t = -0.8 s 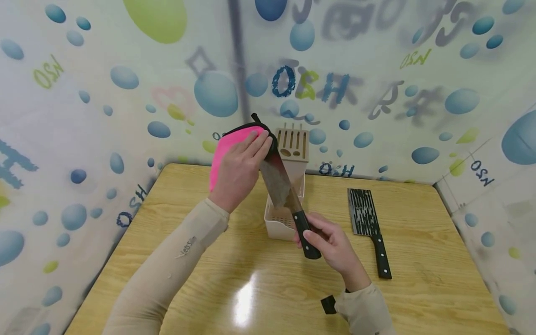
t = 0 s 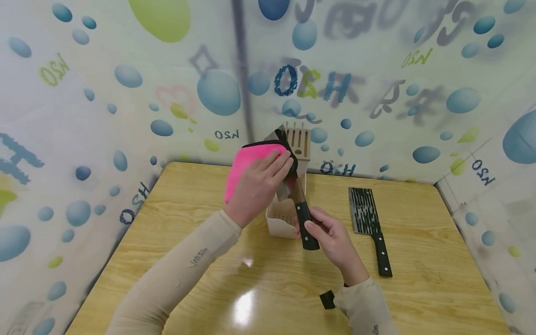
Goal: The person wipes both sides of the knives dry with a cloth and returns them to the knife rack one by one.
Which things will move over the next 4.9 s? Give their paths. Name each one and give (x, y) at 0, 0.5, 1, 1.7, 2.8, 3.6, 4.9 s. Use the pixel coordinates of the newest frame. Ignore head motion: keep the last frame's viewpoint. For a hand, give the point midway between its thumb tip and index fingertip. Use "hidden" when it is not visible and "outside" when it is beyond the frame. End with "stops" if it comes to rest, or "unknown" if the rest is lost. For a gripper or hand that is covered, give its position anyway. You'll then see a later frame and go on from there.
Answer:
pink cloth with black trim: (251, 165) (261, 170) (265, 182) (269, 188) (242, 170) (225, 166) (209, 147)
silver cleaver with black handle: (294, 187) (297, 180) (299, 178) (304, 173) (288, 182) (291, 177) (284, 187)
left hand: (280, 165) (291, 177) (296, 187) (302, 200) (270, 173) (253, 169) (233, 148)
right hand: (296, 217) (299, 210) (301, 206) (308, 198) (295, 209) (303, 208) (307, 221)

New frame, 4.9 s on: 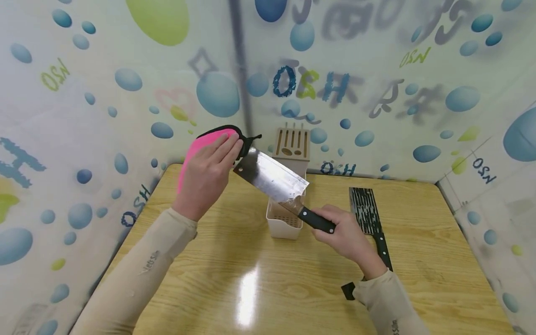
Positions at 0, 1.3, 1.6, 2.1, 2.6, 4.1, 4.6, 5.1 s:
pink cloth with black trim: (208, 149) (223, 162) (228, 166) (237, 173) (248, 173) (256, 173) (250, 169) (246, 163)
silver cleaver with black handle: (283, 188) (285, 188) (285, 188) (286, 187) (287, 184) stops
left hand: (232, 149) (250, 162) (255, 168) (266, 177) (276, 177) (281, 177) (274, 173) (268, 165)
right hand: (306, 221) (303, 218) (303, 218) (303, 218) (301, 212) stops

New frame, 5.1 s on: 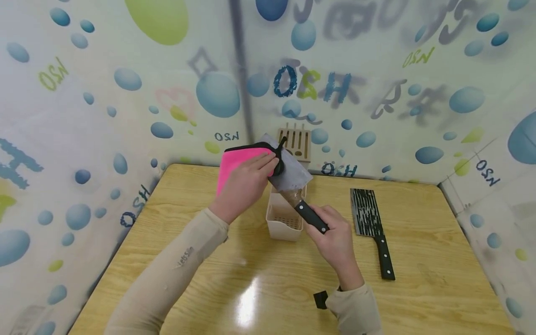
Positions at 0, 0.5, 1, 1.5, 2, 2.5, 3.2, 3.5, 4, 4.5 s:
pink cloth with black trim: (245, 164) (239, 155) (243, 156) (249, 160) (254, 165) (263, 180) (266, 181) (259, 174) (253, 167) (245, 160)
left hand: (268, 166) (260, 156) (263, 158) (266, 168) (267, 169) (279, 184) (285, 185) (279, 179) (271, 169) (261, 163)

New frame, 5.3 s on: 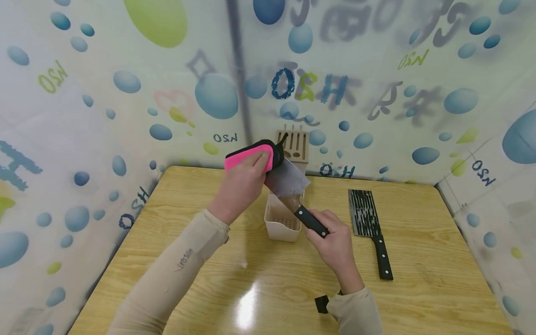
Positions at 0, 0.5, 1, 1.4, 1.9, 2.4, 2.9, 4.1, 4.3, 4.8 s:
pink cloth with black trim: (250, 159) (253, 167) (259, 174) (267, 179) (271, 181) (259, 172) (251, 165) (271, 184) (271, 186) (279, 194)
silver cleaver with black handle: (288, 187) (287, 188) (287, 189) (287, 189) (287, 188) (287, 188) (288, 188) (295, 182) stops
left hand: (261, 161) (269, 171) (277, 178) (284, 186) (289, 189) (275, 175) (265, 166) (288, 189) (291, 192) (300, 204)
right hand: (300, 217) (300, 217) (300, 216) (300, 217) (301, 218) (300, 218) (300, 218) (307, 213) (308, 212) (311, 208)

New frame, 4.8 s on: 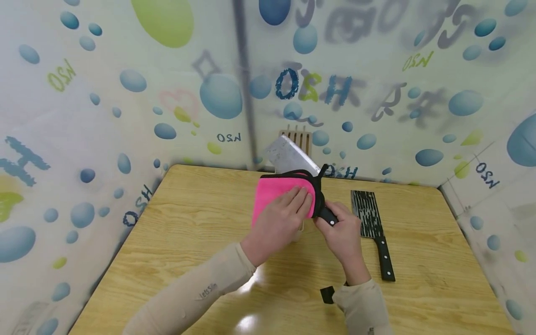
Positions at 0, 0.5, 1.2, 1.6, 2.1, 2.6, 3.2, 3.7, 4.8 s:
pink cloth with black trim: (282, 194) (280, 190) (268, 182) (261, 176) (255, 170) (250, 166) (242, 161) (231, 159) (215, 184)
left hand: (303, 204) (301, 200) (286, 185) (276, 178) (271, 172) (265, 167) (255, 162) (242, 160) (225, 184)
right hand: (314, 207) (313, 209) (309, 213) (308, 213) (310, 215) (311, 215) (315, 217) (321, 215) (326, 212)

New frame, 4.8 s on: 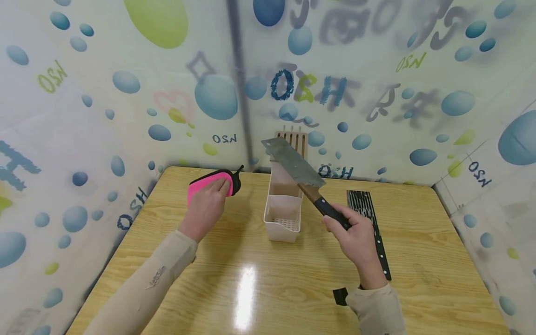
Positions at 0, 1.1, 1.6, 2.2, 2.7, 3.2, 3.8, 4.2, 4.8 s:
pink cloth with black trim: (210, 186) (206, 210) (210, 221) (211, 222) (208, 229) stops
silver cleaver with black handle: (306, 179) (307, 171) (307, 167) (303, 166) (300, 159) (297, 152) (300, 148) stops
left hand: (221, 186) (217, 210) (222, 220) (225, 224) (243, 210) (263, 204) (264, 199) stops
right hand: (322, 212) (322, 209) (321, 206) (318, 200) (316, 186) (316, 176) (320, 166) (324, 162) (322, 154)

